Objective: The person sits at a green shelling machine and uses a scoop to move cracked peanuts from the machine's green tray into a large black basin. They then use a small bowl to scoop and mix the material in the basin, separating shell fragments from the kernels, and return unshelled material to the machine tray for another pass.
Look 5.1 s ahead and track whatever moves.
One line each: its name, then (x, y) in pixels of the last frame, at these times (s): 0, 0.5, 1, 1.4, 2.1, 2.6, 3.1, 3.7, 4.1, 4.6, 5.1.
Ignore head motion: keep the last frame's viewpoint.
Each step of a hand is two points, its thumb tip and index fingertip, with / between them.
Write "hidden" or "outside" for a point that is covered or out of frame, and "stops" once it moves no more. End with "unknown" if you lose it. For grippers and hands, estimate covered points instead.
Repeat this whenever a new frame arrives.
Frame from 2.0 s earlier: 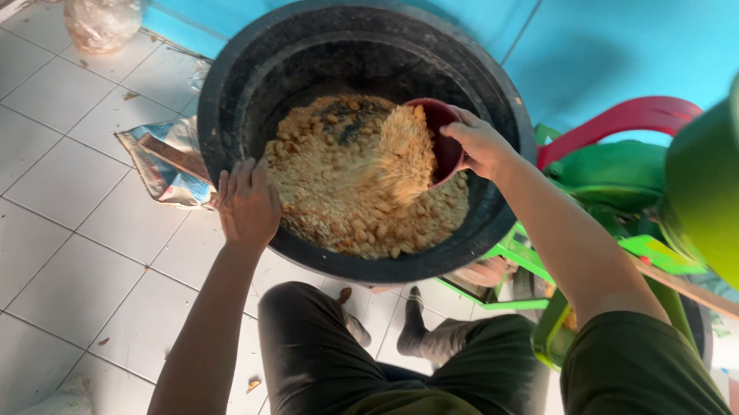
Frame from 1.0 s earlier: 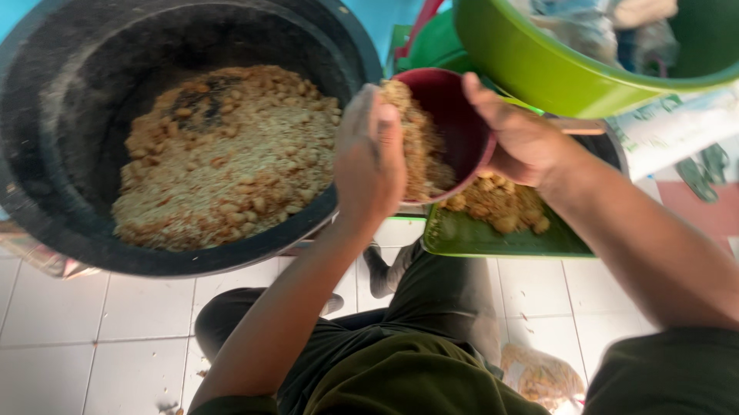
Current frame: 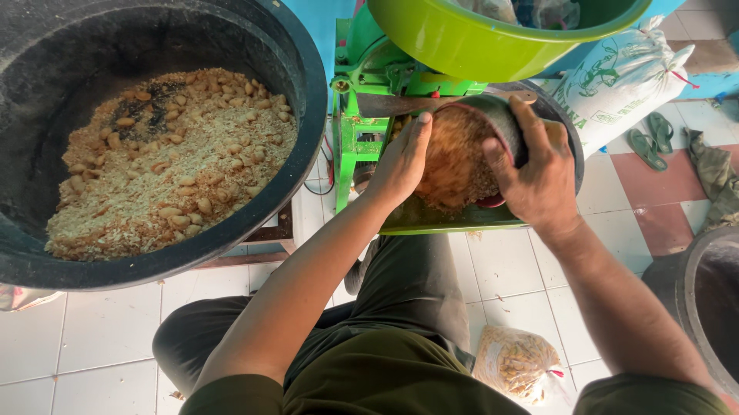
small black bowl with red interior: (485, 144) (484, 144) (503, 144) (506, 155) (449, 148) (154, 106) (102, 173) (90, 189) (113, 174) (98, 178) (98, 178)
wooden spatula: (425, 104) (425, 104) (425, 104) (425, 104) (425, 104) (425, 104) (425, 104) (425, 104) (425, 104) (524, 96) (540, 120)
left hand: (424, 118)/(425, 111) (411, 116)/(414, 120) (429, 162)/(432, 131) (434, 173)/(440, 135) (400, 135)/(393, 88) (105, 129)/(96, 150) (81, 202)/(93, 224) (67, 175)/(92, 229) (106, 171)/(107, 186) (405, 171)/(394, 147) (420, 167)/(402, 145)
right hand: (483, 143)/(517, 98) (483, 171)/(510, 127) (497, 185)/(538, 152) (489, 207)/(553, 181) (448, 198)/(519, 135) (432, 187)/(424, 149) (430, 205)/(410, 180) (436, 169)/(425, 147) (540, 102)/(552, 102) (601, 108)/(603, 110) (578, 146)/(606, 151)

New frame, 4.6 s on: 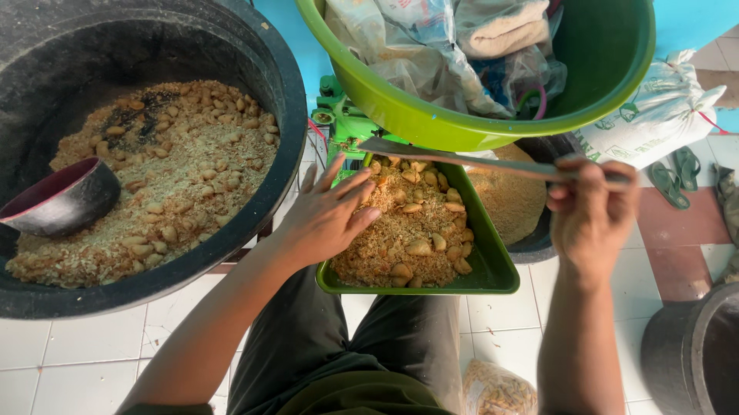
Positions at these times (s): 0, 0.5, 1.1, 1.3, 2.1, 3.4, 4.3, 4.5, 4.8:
wooden spatula: (491, 165) (488, 211) (458, 219) (456, 209) (481, 218) (512, 236) (502, 234) (504, 246) (476, 228)
left hand: (376, 215)/(370, 186) (395, 209)/(382, 181) (390, 214)/(379, 204) (389, 214)/(379, 204) (393, 204)/(384, 180) (401, 190)/(379, 186) (396, 200)/(378, 185) (395, 201)/(375, 189) (395, 196)/(379, 177)
right hand: (589, 170)/(592, 171) (551, 219)/(582, 225) (504, 222)/(540, 226) (501, 214)/(535, 215) (510, 236)/(547, 243) (529, 258)/(560, 268) (516, 262)/(545, 270) (511, 265)/(537, 266) (490, 253)/(515, 254)

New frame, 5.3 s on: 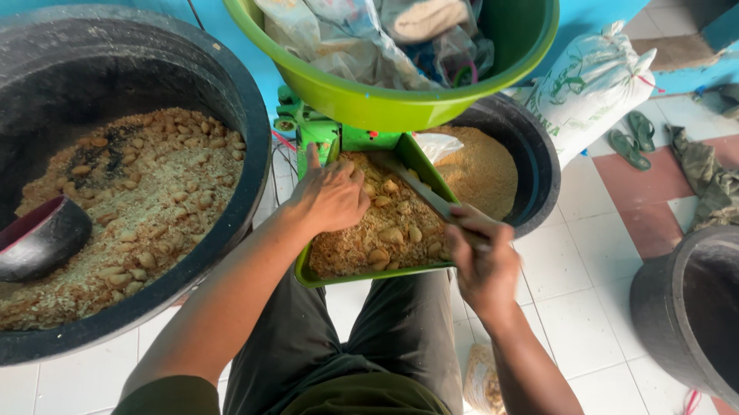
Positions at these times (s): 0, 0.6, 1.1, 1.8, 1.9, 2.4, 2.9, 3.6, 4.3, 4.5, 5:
wooden spatula: (430, 197) (410, 199) (425, 197) (422, 223) (424, 216) (416, 201) (424, 214) (425, 216) (399, 202) (401, 193) (454, 199)
left hand: (363, 192)/(351, 176) (360, 201)/(348, 198) (363, 206)/(351, 200) (362, 209)/(354, 199) (362, 208)/(355, 197) (362, 210)/(357, 194) (364, 212)/(360, 195) (364, 212)/(361, 190) (364, 213)/(362, 187) (362, 215)/(362, 190) (362, 219)/(369, 191)
right hand: (456, 227)/(476, 221) (437, 231)/(458, 226) (454, 224)/(473, 219) (446, 242)/(470, 240) (445, 241)/(471, 238) (434, 237)/(455, 231) (442, 242)/(463, 237) (441, 241)/(463, 240) (418, 236)/(437, 231) (428, 228)/(447, 222) (481, 211)/(504, 204)

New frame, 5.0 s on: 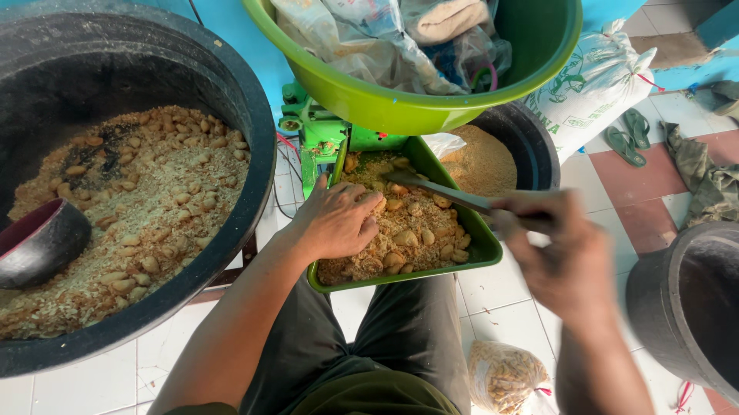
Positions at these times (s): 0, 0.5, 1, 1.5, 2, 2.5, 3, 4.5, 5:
wooden spatula: (471, 202) (430, 218) (411, 200) (469, 199) (459, 187) (459, 188) (457, 186) (439, 196) (468, 206)
right hand: (498, 214)/(522, 207) (453, 249)/(478, 244) (432, 243)/(448, 235) (499, 220)/(525, 216) (493, 207)/(517, 203) (490, 205)/(518, 204) (489, 205)/(512, 202) (472, 237)/(488, 234) (499, 233)/(527, 228)

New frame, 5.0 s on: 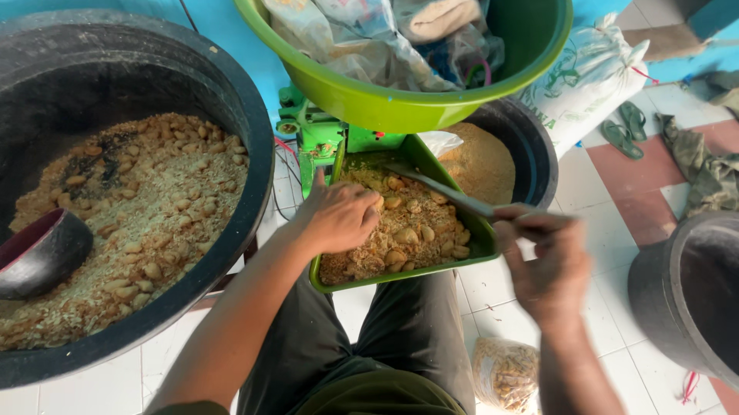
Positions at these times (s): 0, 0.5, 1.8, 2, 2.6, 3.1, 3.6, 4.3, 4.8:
wooden spatula: (466, 202) (505, 214) (446, 200) (441, 206) (421, 193) (448, 215) (407, 207) (425, 196) (497, 209)
left hand: (370, 211)/(369, 201) (373, 196)/(359, 207) (359, 174)/(368, 165) (349, 174)/(359, 165) (227, 215)/(236, 204) (356, 164)/(367, 159) (350, 202)/(350, 193) (357, 196)/(355, 187) (365, 206)/(371, 195)
right hand: (498, 227)/(526, 221) (544, 231)/(588, 216) (473, 233)/(494, 230) (459, 234)/(480, 231) (450, 228)/(466, 220) (483, 240)/(507, 232) (434, 251)/(453, 247) (448, 237)/(466, 232) (530, 225)/(561, 213)

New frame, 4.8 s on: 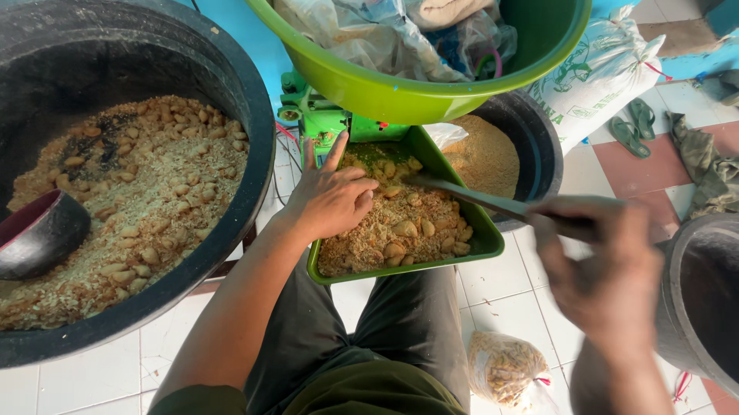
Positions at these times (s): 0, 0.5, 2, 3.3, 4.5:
wooden spatula: (501, 205) (454, 212) (453, 208) (465, 213) (539, 222)
left hand: (367, 196)/(373, 185) (366, 195)/(370, 183) (364, 196)/(369, 185) (361, 199)/(367, 188) (395, 208)/(395, 212)
right hand: (535, 223)/(568, 211) (479, 240)/(505, 242) (474, 246)/(490, 243) (498, 237)/(521, 233) (611, 258)/(646, 255)

